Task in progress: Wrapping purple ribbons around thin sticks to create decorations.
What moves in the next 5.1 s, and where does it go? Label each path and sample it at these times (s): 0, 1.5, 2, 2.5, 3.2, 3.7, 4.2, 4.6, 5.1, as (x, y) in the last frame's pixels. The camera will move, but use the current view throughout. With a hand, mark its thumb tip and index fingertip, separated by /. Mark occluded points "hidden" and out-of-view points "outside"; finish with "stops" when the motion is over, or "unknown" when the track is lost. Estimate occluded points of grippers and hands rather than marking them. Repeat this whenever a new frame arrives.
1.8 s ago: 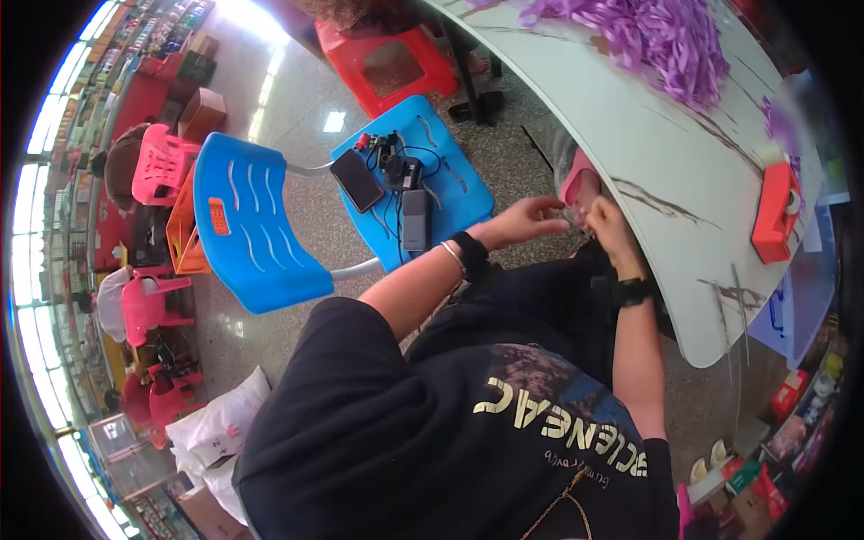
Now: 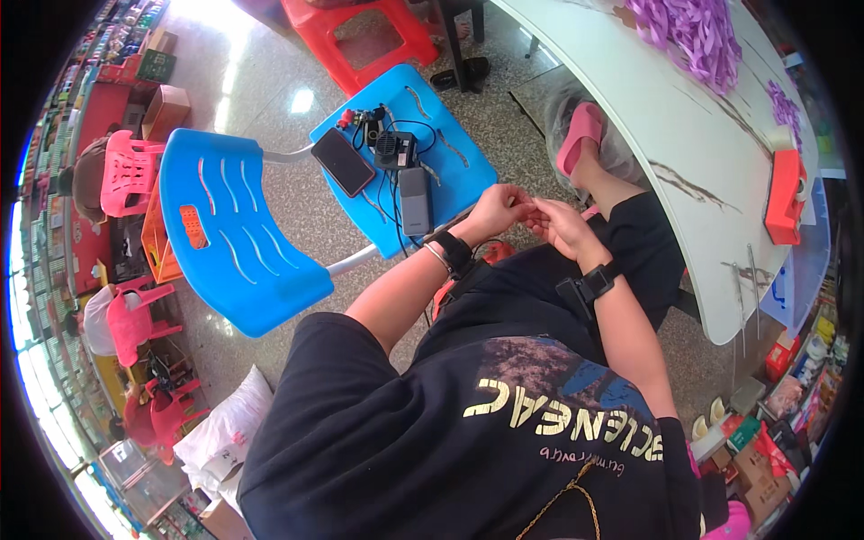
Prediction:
gray power bank: (414, 201) (409, 203) (410, 199) (412, 202) (468, 209) stops
left hand: (533, 209)/(529, 209) (425, 229)/(395, 224) (427, 228)/(396, 221) (431, 226)/(390, 217) (510, 227)/(516, 219) outside (685, 529)/(711, 518) (804, 377)/(819, 354) outside
right hand: (536, 201)/(523, 204) (437, 210)/(439, 202) (432, 204)/(432, 199) (456, 186)/(452, 178) (639, 309)/(635, 295) (791, 270)/(789, 242) (788, 309)/(832, 264) unknown

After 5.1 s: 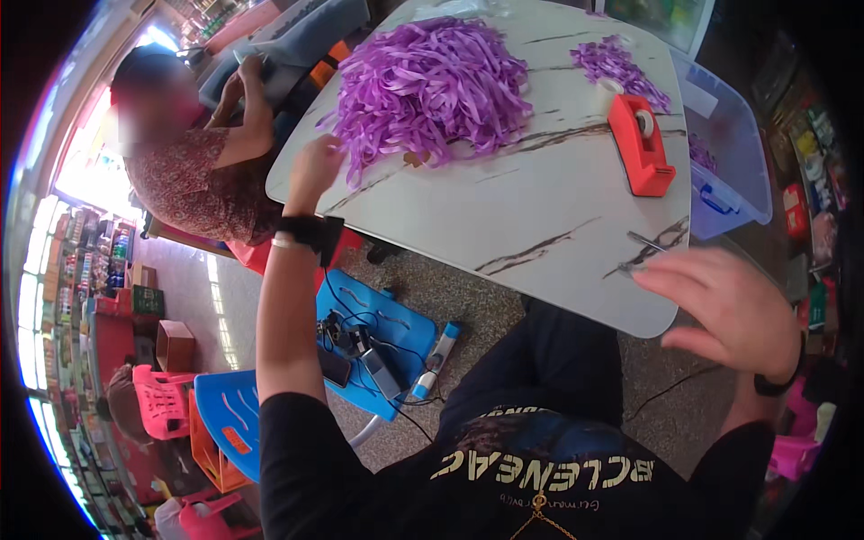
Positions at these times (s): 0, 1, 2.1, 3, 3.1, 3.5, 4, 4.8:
purple ribbon loop: hidden hidden (690, 334) (691, 333) (692, 332) (673, 346) (691, 349) (687, 332)
left hand: (352, 155)/(347, 147) (341, 86)/(344, 89) (704, 306)/(697, 305) (671, 352)/(682, 337) (676, 348)/(682, 337) (691, 331)/(687, 345) (699, 303)/(700, 311) (698, 260)/(702, 277)
right hand: (674, 346)/(654, 284) (642, 388)/(634, 338) (699, 332)/(706, 316) (705, 339)/(710, 330) (706, 340)/(711, 331) (698, 340)/(702, 328) (725, 382)/(724, 374) (664, 386)/(657, 387)

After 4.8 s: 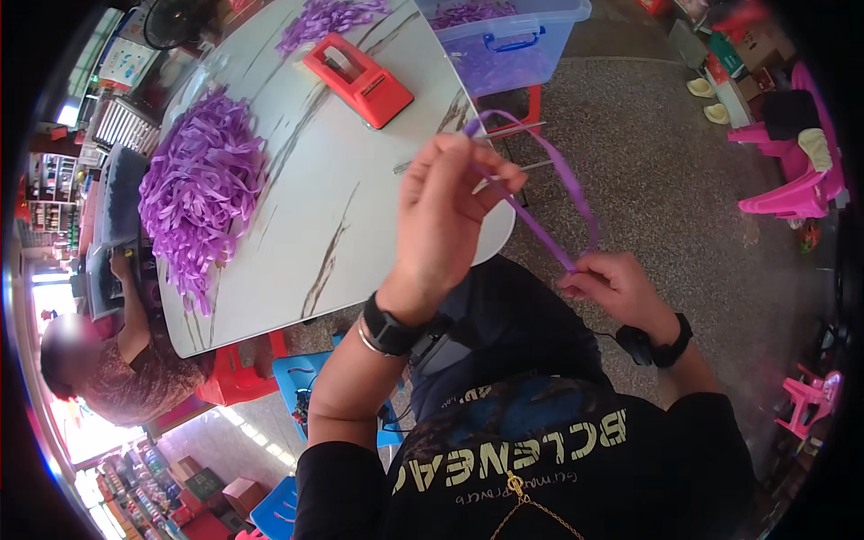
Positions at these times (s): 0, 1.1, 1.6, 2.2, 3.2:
purple ribbon loop: (537, 216) (555, 228) (554, 206) (542, 194) (547, 226)
left hand: (456, 143)/(481, 155) (450, 255)/(451, 266) (452, 247)/(450, 248) (474, 236)/(492, 213) (516, 278)/(530, 269)
right hand: (574, 276)/(568, 281) (631, 216)/(644, 173) (606, 197)/(652, 132) (534, 243)/(529, 156) (610, 357)/(581, 332)

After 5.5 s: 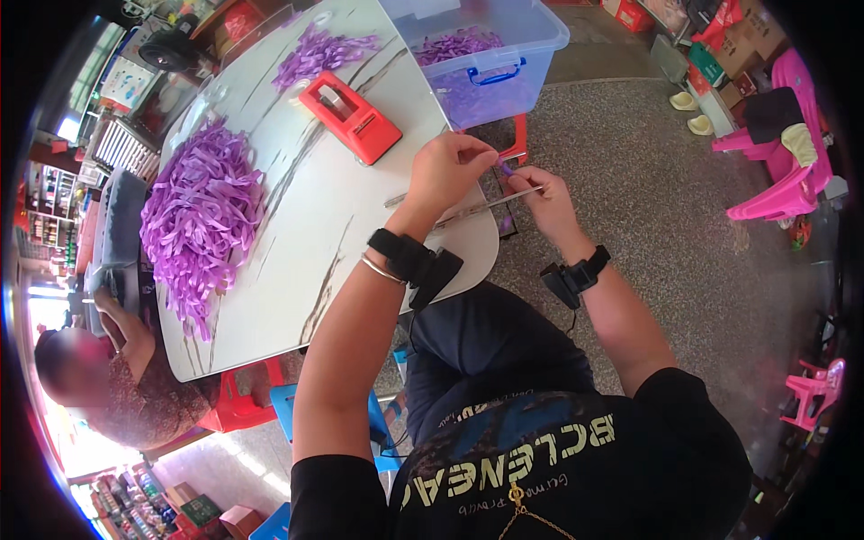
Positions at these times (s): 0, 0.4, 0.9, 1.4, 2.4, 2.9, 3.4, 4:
purple ribbon loop: (506, 170) (513, 197) (541, 270) (544, 280) (545, 282) (579, 254) (480, 110) (506, 198)
right hand: (510, 182)/(504, 181) (527, 227)/(521, 229) (568, 390)/(566, 382) (570, 403)/(571, 396) (572, 406)/(563, 396) (672, 388)/(632, 343) (445, 12)/(429, 32) (520, 237)/(514, 244)

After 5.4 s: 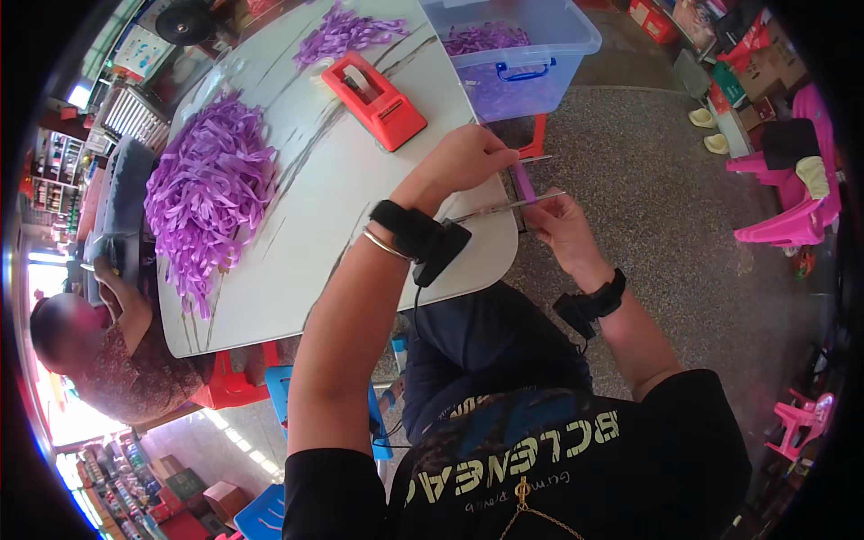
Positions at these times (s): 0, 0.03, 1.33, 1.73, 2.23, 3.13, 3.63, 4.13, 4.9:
purple ribbon loop: (524, 182) (523, 183) (525, 183) (524, 184) (520, 210) (529, 192) (534, 197) (526, 184) (532, 185)
left hand: (511, 161)/(504, 162) (510, 159)/(503, 160) (526, 237)/(537, 209) (529, 237)/(537, 209) (528, 239)/(538, 206) (527, 238)/(538, 208) (528, 239)/(540, 206) (526, 242)/(538, 210) (524, 245)/(542, 204)
right hand: (529, 208)/(530, 204) (530, 208)/(531, 205) (388, 85)/(402, 92) (378, 88)/(388, 93) (401, 122)/(408, 125) (516, 172)/(529, 169) (531, 182)/(543, 170) (533, 176)/(554, 151) (531, 182)/(516, 186)

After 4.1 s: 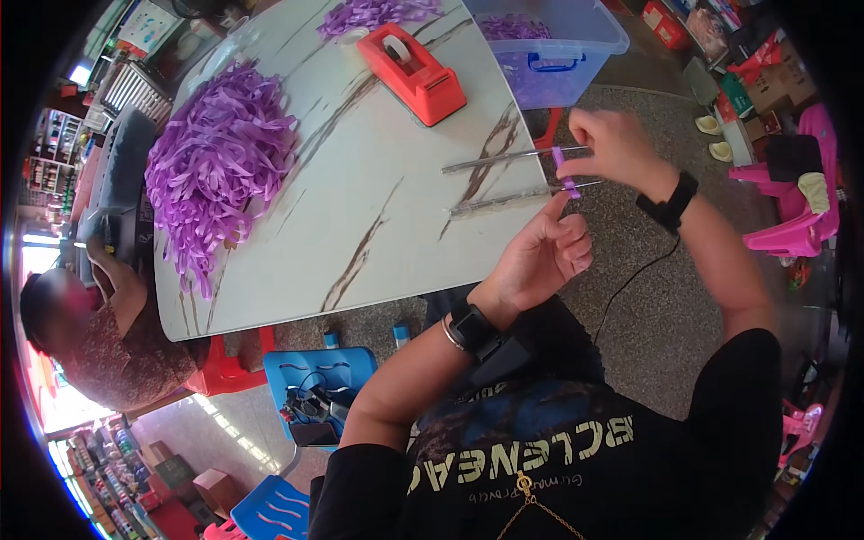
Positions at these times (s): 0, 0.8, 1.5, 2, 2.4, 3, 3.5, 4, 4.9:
purple ribbon loop: (564, 171) (567, 174) (564, 173) (565, 173) (565, 174) (563, 173) (565, 173) (564, 175) (605, 225)
left hand: (568, 227)/(579, 197) (566, 230)/(582, 192) (566, 231)/(577, 202) (566, 233)/(575, 205) (566, 232)/(574, 207) (566, 233)/(573, 204) (565, 233)/(572, 204) (563, 224)/(576, 208) (588, 223)/(598, 189)
right hand: (567, 166)/(588, 143) (560, 172)/(546, 175) (581, 160)/(562, 171) (558, 178)/(547, 179) (555, 179)/(545, 182) (588, 152)/(572, 172) (563, 169)/(555, 178) (561, 159)/(538, 164) (602, 195)/(568, 179)

